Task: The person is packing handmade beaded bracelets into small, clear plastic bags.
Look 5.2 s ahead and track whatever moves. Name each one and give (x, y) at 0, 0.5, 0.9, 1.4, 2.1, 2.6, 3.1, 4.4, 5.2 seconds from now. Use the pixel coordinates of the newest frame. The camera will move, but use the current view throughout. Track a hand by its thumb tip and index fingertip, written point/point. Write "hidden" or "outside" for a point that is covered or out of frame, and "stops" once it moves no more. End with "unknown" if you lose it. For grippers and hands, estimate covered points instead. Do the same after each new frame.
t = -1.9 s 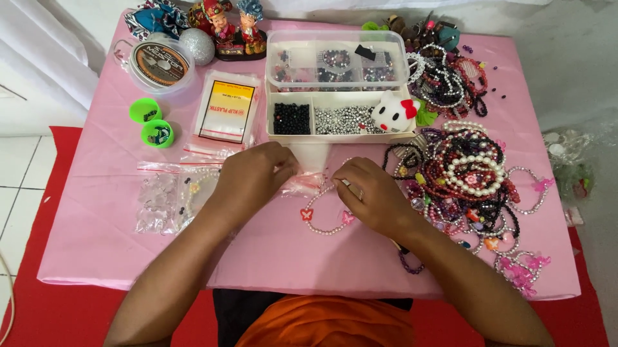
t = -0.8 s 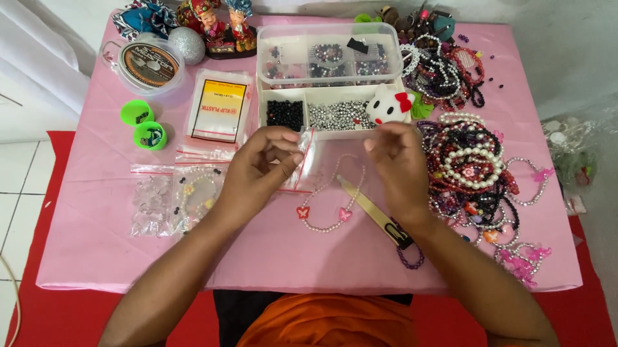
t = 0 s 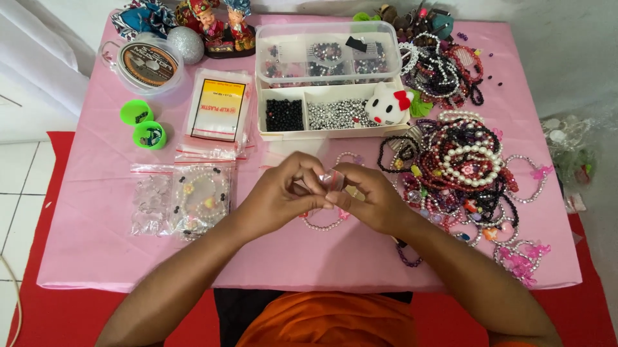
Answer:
small clear zip bag with red seal: (330, 179) (328, 172) (330, 172) (337, 163) (327, 155) (326, 157) (328, 150) (307, 173) (301, 159)
left hand: (331, 203)/(323, 173) (313, 177)/(310, 171) (325, 190)/(313, 160) (316, 171)/(326, 167) (291, 144)/(293, 144) (295, 145)/(290, 152) (289, 140)/(293, 153) (330, 197)/(312, 148) (306, 183)/(309, 138)
right hand: (328, 194)/(325, 193) (345, 171)/(343, 170) (353, 168)/(349, 158) (374, 145)/(385, 145) (343, 177)/(334, 151) (338, 186)/(338, 150) (346, 164)/(344, 131) (372, 162)/(361, 152) (345, 216)/(341, 214)

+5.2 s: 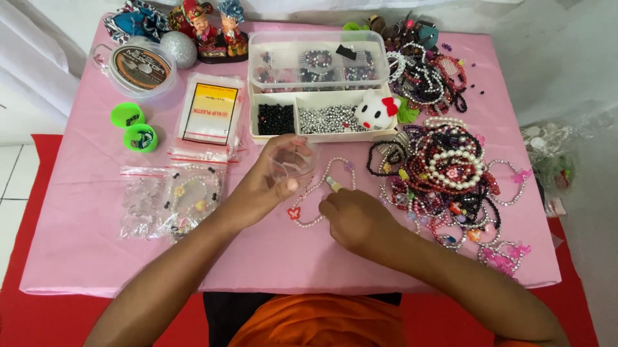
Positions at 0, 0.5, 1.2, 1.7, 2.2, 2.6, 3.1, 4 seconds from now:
small clear zip bag with red seal: (293, 160) (303, 181) (303, 178) (314, 204) (303, 184) (304, 186) (307, 183) (312, 189)
white pearl bracelet with butterfly beads: (323, 193) (383, 165) (316, 137) (319, 180) (318, 193) (318, 221) (328, 172) (324, 167)
left hand: (297, 183)/(300, 140) (318, 213)/(302, 153) (323, 205)/(289, 152) (329, 238)/(316, 174) (323, 210)/(294, 159) (326, 210)/(300, 159) (329, 214)/(297, 154) (311, 187)/(313, 172)
right hand: (335, 218)/(331, 216) (415, 124)/(406, 117) (376, 81)/(358, 68) (369, 149)/(348, 144) (375, 191)/(353, 183) (361, 202)/(343, 201) (376, 137)/(357, 128) (357, 130)/(337, 118)

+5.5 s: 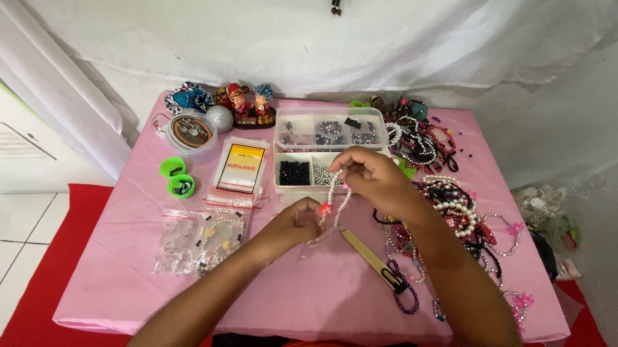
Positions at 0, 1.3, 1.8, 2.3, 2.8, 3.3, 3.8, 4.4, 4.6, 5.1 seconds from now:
white pearl bracelet with butterfly beads: (329, 205) (329, 227) (327, 222) (324, 226) (322, 222) (323, 211) (325, 221) (322, 223) (320, 225) (317, 225)
left hand: (322, 232)/(323, 217) (324, 209)/(330, 211) (318, 206)/(323, 205) (324, 213)/(328, 204) (321, 207)/(324, 194) (311, 201)/(315, 192) (321, 208)/(325, 196) (322, 205)/(315, 206) (316, 201)/(308, 204) (307, 195)/(307, 193)
right hand: (347, 179)/(332, 174) (340, 192)/(331, 189) (345, 192)/(337, 190) (334, 198)/(329, 198) (329, 202)/(325, 201) (345, 182)/(334, 186) (338, 192)/(332, 191) (335, 196)/(326, 190) (338, 199)/(328, 198) (327, 192)/(318, 191)

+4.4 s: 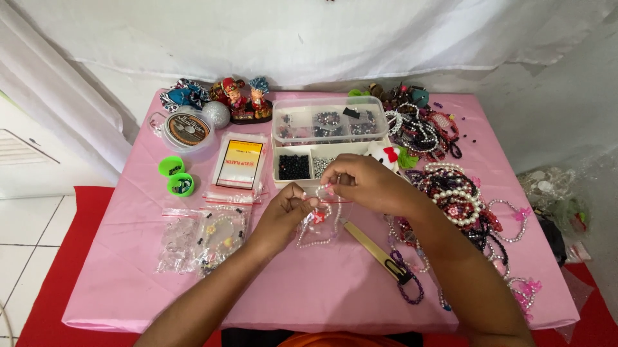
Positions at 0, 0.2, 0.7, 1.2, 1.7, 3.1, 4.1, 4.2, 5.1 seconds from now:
small clear zip bag with red seal: (320, 221) (317, 220) (315, 216) (316, 212) (319, 200) (328, 179) (323, 205) (324, 205) (321, 221)
white pearl bracelet with butterfly beads: (321, 216) (319, 218) (316, 218) (316, 218) (318, 208) (328, 186) (328, 208) (329, 209) (322, 226)
left hand: (320, 197)/(313, 199) (314, 193)/(307, 197) (305, 188)/(305, 186) (305, 183)/(306, 183) (332, 220)/(329, 204) (316, 196)/(316, 194) (299, 190)/(300, 189) (298, 188)/(301, 188) (320, 204)/(315, 208)
right hand: (333, 188)/(324, 182) (336, 191)/(326, 190) (325, 184)/(315, 183) (329, 202)/(327, 198) (330, 176)/(332, 152) (345, 179)/(335, 179) (343, 189)/(333, 191) (345, 194)/(335, 195) (326, 206)/(331, 206)

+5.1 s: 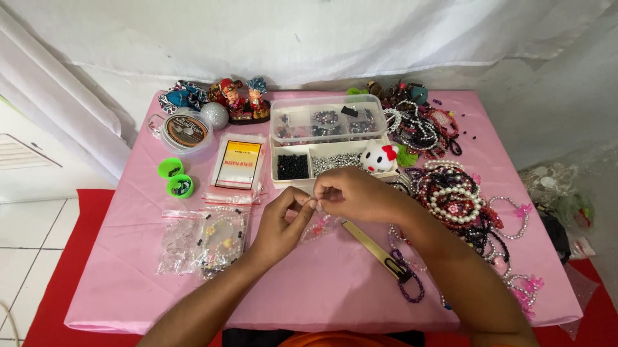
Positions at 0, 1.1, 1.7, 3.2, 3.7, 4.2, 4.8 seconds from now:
small clear zip bag with red seal: (319, 221) (319, 209) (332, 186) (315, 194) (313, 196) (331, 210) (321, 193)
white pearl bracelet with butterfly beads: (320, 226) (323, 212) (340, 198) (312, 191) (313, 196) (327, 210) (320, 192)
left hand: (317, 204)/(312, 207) (298, 192)/(296, 196) (312, 204)/(304, 175) (311, 198)/(305, 189) (298, 185)/(295, 187) (322, 203)/(320, 202) (307, 199)/(311, 188)
right hand: (323, 206)/(328, 205) (348, 194)/(356, 198) (348, 161)/(348, 172) (325, 202)/(328, 198) (332, 194)/(329, 193) (331, 194)/(331, 198) (335, 186)/(338, 187)

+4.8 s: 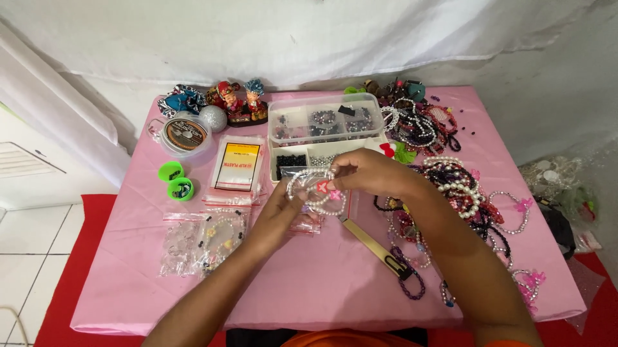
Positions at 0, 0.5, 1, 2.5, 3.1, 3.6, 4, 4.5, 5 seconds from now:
small clear zip bag with red seal: (319, 192) (319, 188) (326, 189) (347, 247) (339, 260) (330, 264) (287, 252) (218, 241) (225, 236)
white pearl bracelet with butterfly beads: (318, 191) (316, 187) (323, 191) (346, 252) (338, 264) (331, 267) (286, 255) (219, 241) hidden
left hand: (305, 198)/(309, 187) (312, 192)/(308, 193) (303, 191)/(297, 192) (341, 267)/(340, 251) (336, 268)/(341, 249) (324, 266)/(329, 249) (272, 259)/(270, 242) (202, 237)/(195, 220) (238, 237)/(241, 213)
right hand: (332, 185)/(335, 185) (331, 162)/(325, 155) (342, 161)/(336, 149) (357, 253)/(364, 258) (342, 281)/(337, 264) (348, 270)/(343, 271) (305, 263)/(312, 260) (234, 241)/(240, 242) (245, 245)/(244, 240)

